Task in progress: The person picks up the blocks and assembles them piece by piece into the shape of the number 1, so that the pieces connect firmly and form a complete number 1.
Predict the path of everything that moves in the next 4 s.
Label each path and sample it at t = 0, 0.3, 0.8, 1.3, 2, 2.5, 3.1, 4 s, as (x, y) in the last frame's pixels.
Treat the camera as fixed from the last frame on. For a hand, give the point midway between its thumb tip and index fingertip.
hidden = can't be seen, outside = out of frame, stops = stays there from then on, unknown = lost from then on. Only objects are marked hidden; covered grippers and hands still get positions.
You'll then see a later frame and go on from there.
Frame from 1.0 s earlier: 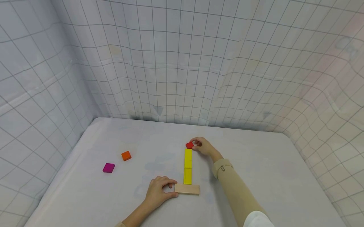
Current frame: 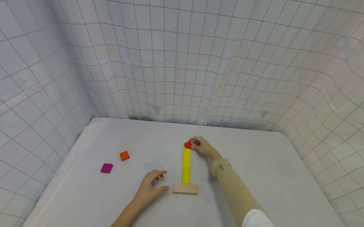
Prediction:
left hand: (162, 180) (149, 173) (128, 168) (114, 166) (102, 167) stops

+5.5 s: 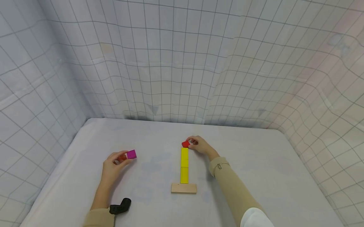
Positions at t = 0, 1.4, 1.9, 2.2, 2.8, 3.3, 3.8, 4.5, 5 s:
purple square block: (131, 154) (165, 145) (173, 146) (176, 146) (177, 145) stops
left hand: (124, 156) (159, 146) (166, 146) (170, 145) stops

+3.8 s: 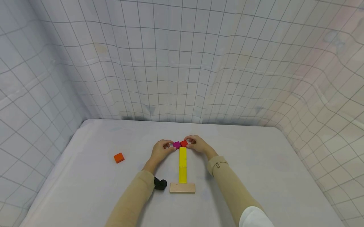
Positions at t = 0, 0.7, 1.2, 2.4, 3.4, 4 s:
left hand: (169, 145) (169, 145) (169, 145) (167, 144) (150, 145) (138, 148)

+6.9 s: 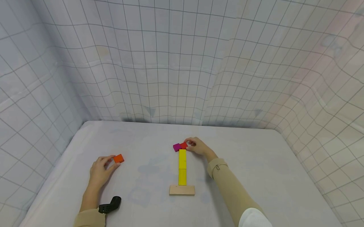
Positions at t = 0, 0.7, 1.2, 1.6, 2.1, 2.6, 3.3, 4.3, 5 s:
orange square block: (118, 158) (117, 157) (125, 155) (133, 153) (146, 148) (158, 145) (167, 146) (171, 149) (171, 149)
left hand: (112, 159) (111, 158) (118, 156) (126, 154) (140, 149) (152, 146) (162, 147) (165, 150) (165, 150)

